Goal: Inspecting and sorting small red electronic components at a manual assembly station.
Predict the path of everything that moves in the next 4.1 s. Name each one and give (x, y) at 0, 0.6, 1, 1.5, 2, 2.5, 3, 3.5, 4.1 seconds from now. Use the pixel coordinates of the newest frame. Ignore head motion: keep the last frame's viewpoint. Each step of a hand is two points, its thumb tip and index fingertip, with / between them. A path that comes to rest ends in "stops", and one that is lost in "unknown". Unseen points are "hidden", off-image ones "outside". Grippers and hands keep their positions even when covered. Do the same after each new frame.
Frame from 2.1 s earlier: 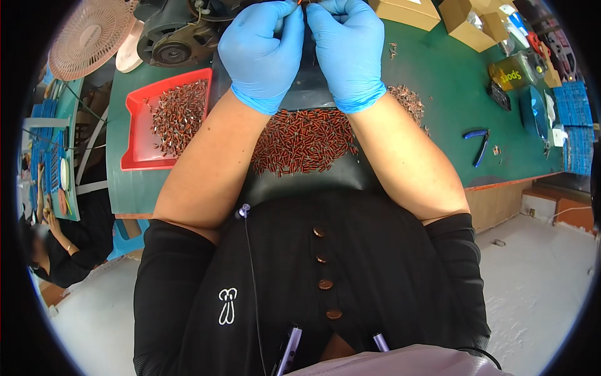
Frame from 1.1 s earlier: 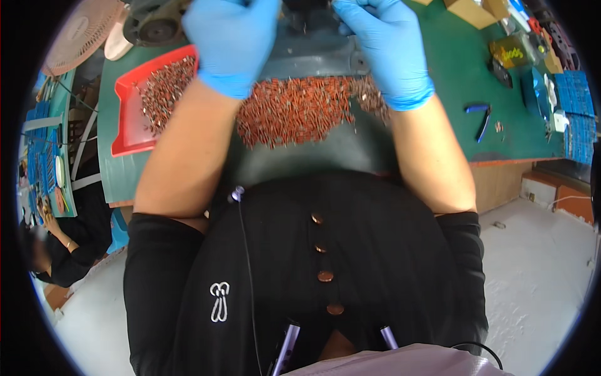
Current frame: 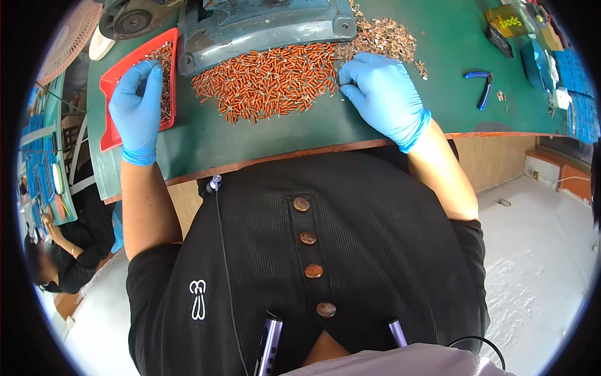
small metal terminal clip: hidden hidden (330, 92) (331, 83) (322, 75) (323, 70) (313, 80) (305, 91) (303, 104)
left hand: (156, 71)/(154, 63) (225, 58)/(225, 45) (327, 92)/(338, 78) (319, 84)/(323, 73) (311, 78)/(316, 66) (309, 74)/(314, 59) (218, 69)/(216, 63) (222, 117)/(220, 111) (223, 112)/(219, 109)
right hand: (348, 83)/(351, 79) (339, 77)/(338, 58) (330, 89)/(329, 59) (339, 85)/(331, 58) (324, 89)/(325, 61) (326, 79)/(329, 67) (319, 85)/(319, 80) (314, 98)/(310, 88) (309, 107)/(306, 100)

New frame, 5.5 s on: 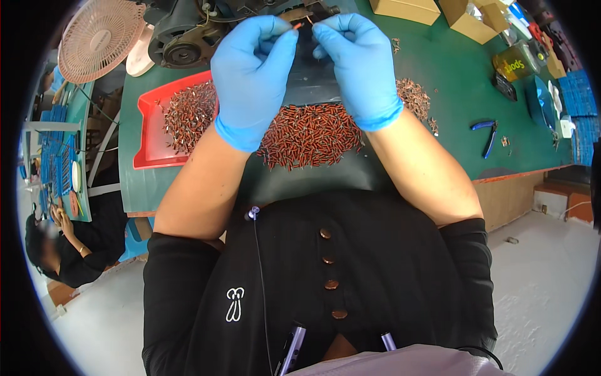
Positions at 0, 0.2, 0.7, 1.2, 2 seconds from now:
small metal terminal clip: (310, 21) (306, 2) (309, 3) hidden hidden
small red cylindrical component: (297, 26) (302, 5) (305, 4) (307, 3) hidden
left hand: (293, 42)/(291, 37) (300, 14)/(294, 10) (302, 11)/(297, 6) (302, 12)/(300, 5) (204, 154)/(205, 145)
right hand: (313, 32)/(316, 30) (313, 9)/(315, 14) (313, 8)/(319, 15) (314, 9)/(318, 16) (378, 50)/(376, 56)

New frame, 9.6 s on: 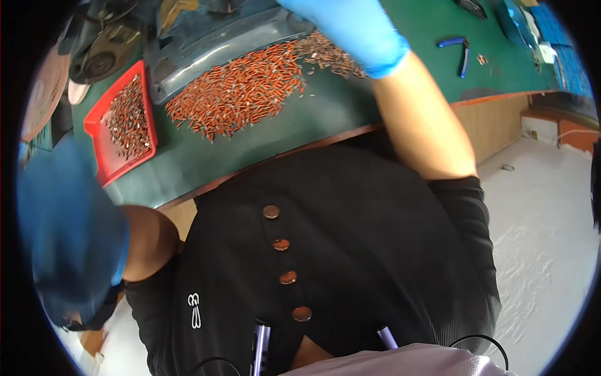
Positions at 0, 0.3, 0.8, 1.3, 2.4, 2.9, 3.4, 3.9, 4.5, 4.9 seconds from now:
small metal terminal clip: hidden hidden hidden (274, 68) (266, 60) (261, 69) (265, 97) (265, 93) (263, 90) (251, 92)
left hand: (46, 172)/(59, 142) (245, 115)/(248, 104) (278, 92)/(277, 75) (275, 84)/(271, 69) (269, 83)/(258, 62) (254, 81)/(254, 65) (195, 120)/(194, 113) (207, 140)/(206, 134) stops
right hand: (284, 3)/(285, 6) (322, 72)/(319, 65) (297, 69)/(301, 60) (278, 72)/(276, 62) (275, 63)/(266, 58) (267, 75)/(263, 69) (272, 96)/(273, 94) (274, 93)/(272, 91) (271, 91)/(268, 87) (257, 96)/(253, 87)

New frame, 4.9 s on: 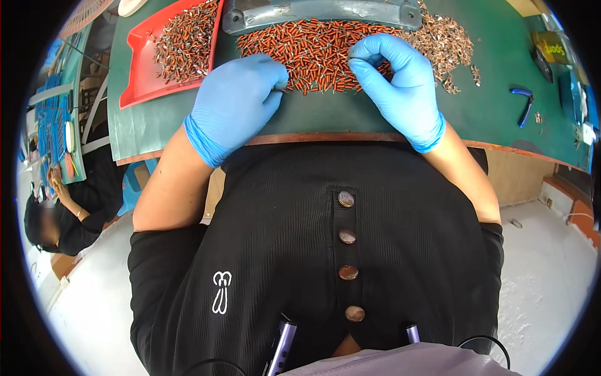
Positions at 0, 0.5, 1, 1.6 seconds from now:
small metal terminal clip: (347, 59) (328, 49) (346, 1) outside
small red cylindrical component: (283, 90) (316, 55) (347, 18) outside
left hand: (275, 87)/(276, 85) (308, 62)/(310, 58) (337, 23)/(341, 15) outside
right hand: (352, 65)/(351, 55) (339, 58)/(335, 46) (354, 10)/(356, 6) outside

